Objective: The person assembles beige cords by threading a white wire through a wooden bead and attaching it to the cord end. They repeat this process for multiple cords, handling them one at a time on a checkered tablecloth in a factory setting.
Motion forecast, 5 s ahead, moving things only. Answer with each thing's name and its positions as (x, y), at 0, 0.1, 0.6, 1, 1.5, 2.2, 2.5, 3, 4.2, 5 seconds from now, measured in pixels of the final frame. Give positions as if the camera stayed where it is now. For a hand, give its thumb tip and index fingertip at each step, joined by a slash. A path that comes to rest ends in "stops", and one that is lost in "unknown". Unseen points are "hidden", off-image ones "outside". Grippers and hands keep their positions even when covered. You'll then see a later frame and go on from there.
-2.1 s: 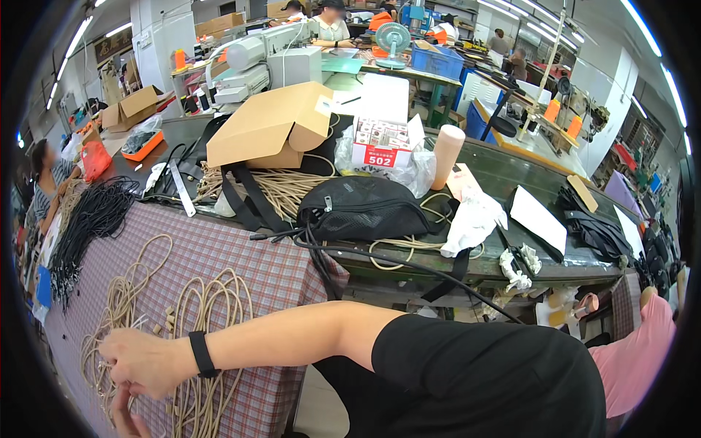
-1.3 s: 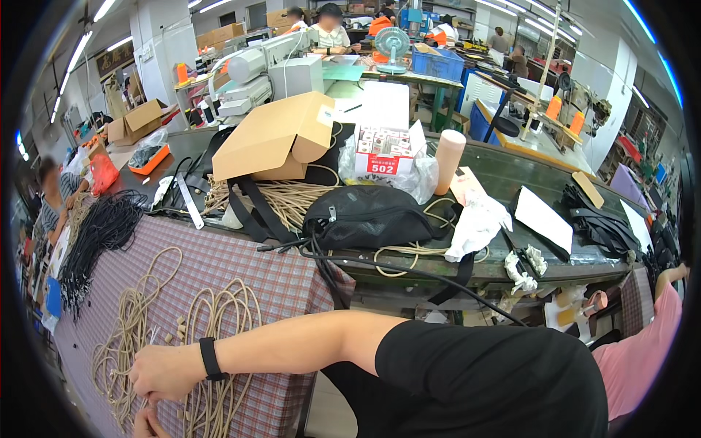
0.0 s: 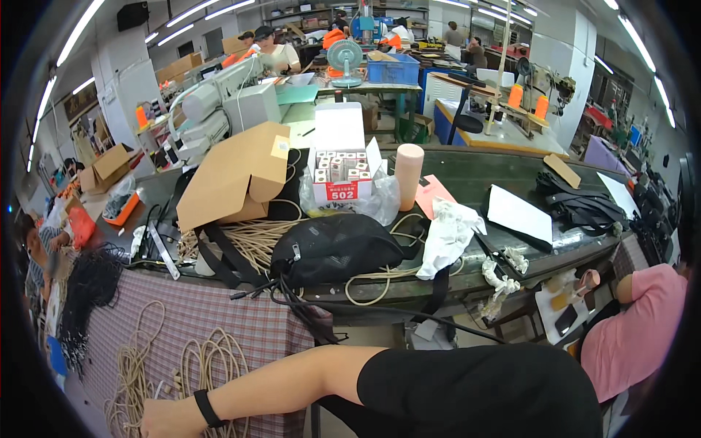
white wire loop: (159, 390) (159, 389) (157, 393) hidden hidden hidden outside hidden outside (164, 437)
right hand: outside outside outside outside outside outside outside outside outside/(172, 435) (162, 421)/(164, 411)

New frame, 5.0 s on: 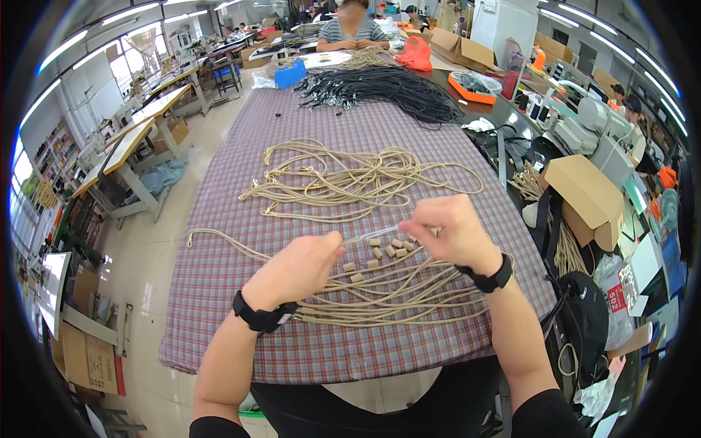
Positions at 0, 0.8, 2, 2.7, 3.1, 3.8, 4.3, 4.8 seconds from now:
white wire loop: (375, 233) (414, 220) (482, 199) (499, 164) (395, 264) (388, 270) (392, 277) (385, 273)
beige cord with metal clasps: (257, 254) (363, 252) (407, 189) (373, 211) (366, 235) (375, 240) (372, 244) (373, 238)
small wooden bead: hidden hidden hidden (334, 221) (354, 236) (362, 240) stops
left hand: (346, 254)/(335, 252) (352, 262)/(340, 261) (333, 230)/(321, 237) (329, 228)/(334, 213) (342, 239)/(350, 214) (353, 248)/(354, 243) (356, 243)/(361, 247) (351, 242)/(353, 242)
right hand: (402, 230)/(419, 231) (452, 174)/(442, 185) (496, 147)/(489, 161) (485, 156)/(497, 159) (375, 241)/(376, 233) (373, 247)/(375, 237) (368, 253)/(369, 241) (365, 250)/(370, 236)

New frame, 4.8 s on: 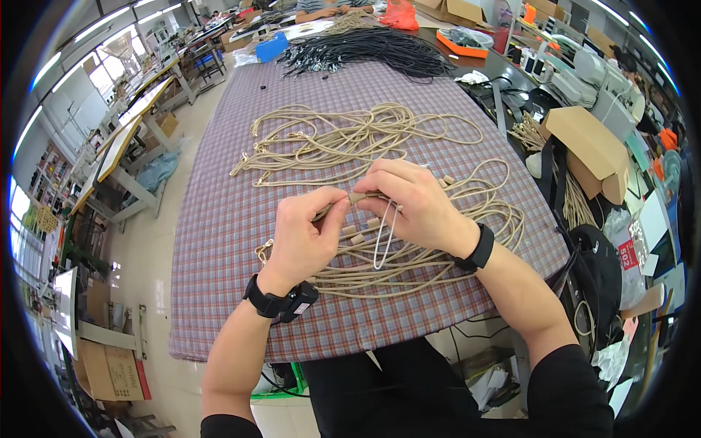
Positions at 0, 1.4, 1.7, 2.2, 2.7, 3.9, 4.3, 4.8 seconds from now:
white wire loop: (386, 232) (392, 220) (387, 228) (396, 219) (394, 214) (384, 204) (382, 206) (398, 214)
small wooden bead: (355, 197) (359, 201) (354, 202) (343, 204) hidden hidden (356, 194) (353, 200)
right hand: (362, 209)/(366, 193) (371, 205)/(377, 203) (372, 204)/(381, 198) (382, 198)/(390, 193) (376, 203)/(383, 197) (378, 198)/(373, 197) (377, 199)/(375, 196) (366, 203)/(363, 197)

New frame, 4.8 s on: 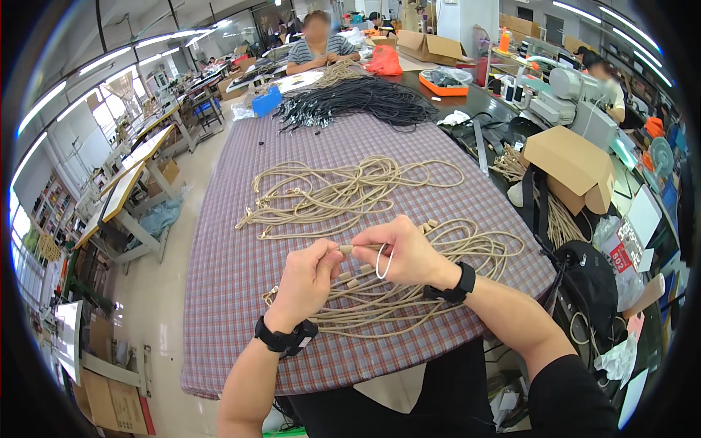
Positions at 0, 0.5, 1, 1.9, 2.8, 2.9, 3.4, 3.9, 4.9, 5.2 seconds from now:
white wire loop: (384, 260) (383, 266) (380, 259) (380, 262) (389, 261) (390, 261) (391, 262) (383, 260) (371, 278) (371, 281)
small wooden bead: (345, 250) (346, 250) (345, 250) (350, 252) (352, 261) (355, 258) (354, 260) (349, 254) (344, 260) (342, 256)
left hand: (339, 251)/(340, 256) (342, 257)/(344, 255) (345, 254)/(348, 244) (338, 254)/(345, 243) (339, 262)/(348, 254) (342, 262)/(353, 254) (341, 265)/(351, 256) (342, 264)/(349, 250) (341, 261)/(339, 255) (338, 262)/(338, 253)
right hand: (356, 252)/(353, 247) (357, 254)/(353, 248) (357, 253)/(354, 247) (361, 255)/(354, 251) (363, 263)/(362, 263) (366, 260)/(365, 261) (367, 261)/(365, 262) (358, 257)/(360, 254) stops

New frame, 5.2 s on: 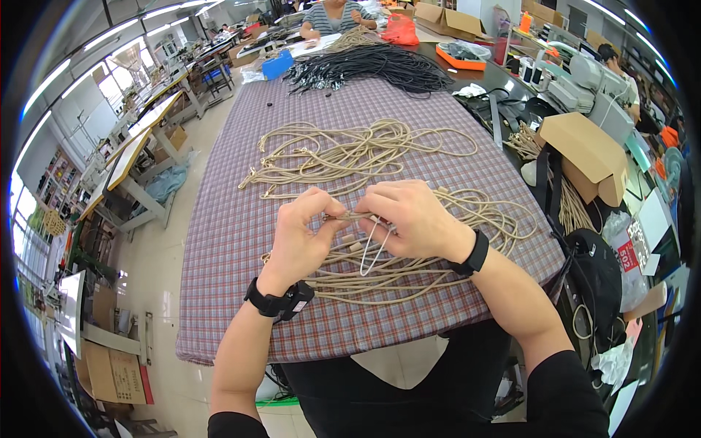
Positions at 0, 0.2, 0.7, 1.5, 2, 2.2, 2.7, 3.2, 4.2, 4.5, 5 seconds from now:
white wire loop: (375, 244) (381, 248) (388, 254) (380, 221) (381, 225) (387, 217) (383, 225) (393, 202) (431, 158) (408, 193) (406, 189)
beige cord with metal clasps: (356, 216) (362, 213) (353, 226) (366, 200) (362, 202) (348, 204) (344, 208) (339, 249) (350, 245) (350, 245) hidden
small wooden bead: (345, 216) (353, 213) (347, 229) (355, 201) (357, 206) (361, 201) (356, 209) (299, 255) hidden hidden hidden
beige cord with metal clasps: (340, 192) (340, 192) (340, 192) (340, 192) (340, 192) (340, 192) (340, 192) (340, 192) (329, 200) (312, 192) (323, 184)
left hand: (340, 222)/(341, 213) (342, 219)/(346, 208) (347, 234)/(349, 231) (336, 209)/(339, 188) (347, 213)/(344, 188) (344, 212)/(343, 187) (341, 215)/(343, 208) (296, 251)/(295, 249) (279, 215)/(280, 212) (278, 200)/(280, 200) (284, 197)/(285, 196)
right hand: (366, 226)/(368, 215) (366, 221)/(369, 215) (364, 232)/(373, 226) (376, 204)/(381, 203) (376, 208)/(377, 209) (374, 205)/(373, 205) (370, 213)/(372, 216) (376, 200)/(377, 201) (404, 145)/(398, 147) (386, 174)/(379, 168) (387, 171)/(380, 162)

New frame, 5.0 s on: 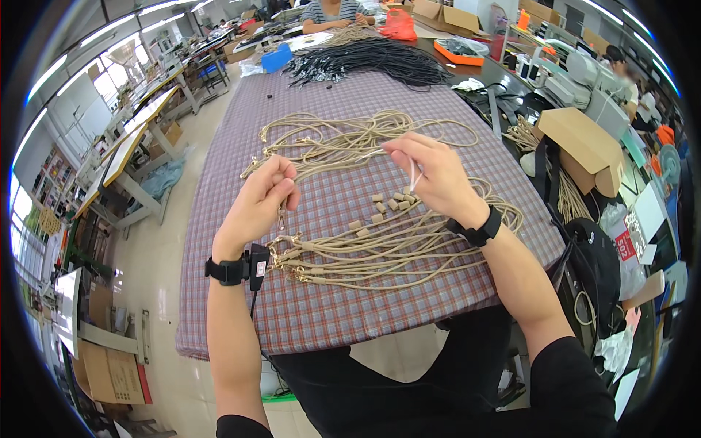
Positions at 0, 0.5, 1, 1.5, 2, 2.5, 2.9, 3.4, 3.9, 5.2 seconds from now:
white wire loop: (414, 175) (399, 204) (414, 171) (409, 149) (400, 153) (392, 167) (392, 175) (363, 175) (362, 179) (358, 181)
beige cord with metal clasps: (340, 163) (329, 164) (318, 148) (300, 174) (295, 193) (282, 207) (251, 218) stops
small wooden bead: hidden hidden hidden (422, 174) (422, 174) (422, 174) (422, 174) (422, 174) (412, 160) (384, 178)
left hand: (292, 183)/(293, 181) (273, 189)/(285, 186) (190, 157)/(193, 155) (187, 197)/(188, 203) (206, 214)/(198, 215) (199, 205)/(185, 201) (359, 194)/(359, 167) (341, 188)/(345, 190) (344, 183)/(347, 181) (343, 184)/(344, 180)
right hand: (395, 158)/(388, 149) (380, 192)/(372, 180) (410, 156)/(419, 154) (423, 146)/(435, 157) (439, 143)/(440, 144) (425, 149)/(430, 149) (394, 176)/(401, 171) (421, 165)/(419, 152) (419, 179)/(419, 174) (388, 185)/(381, 177)

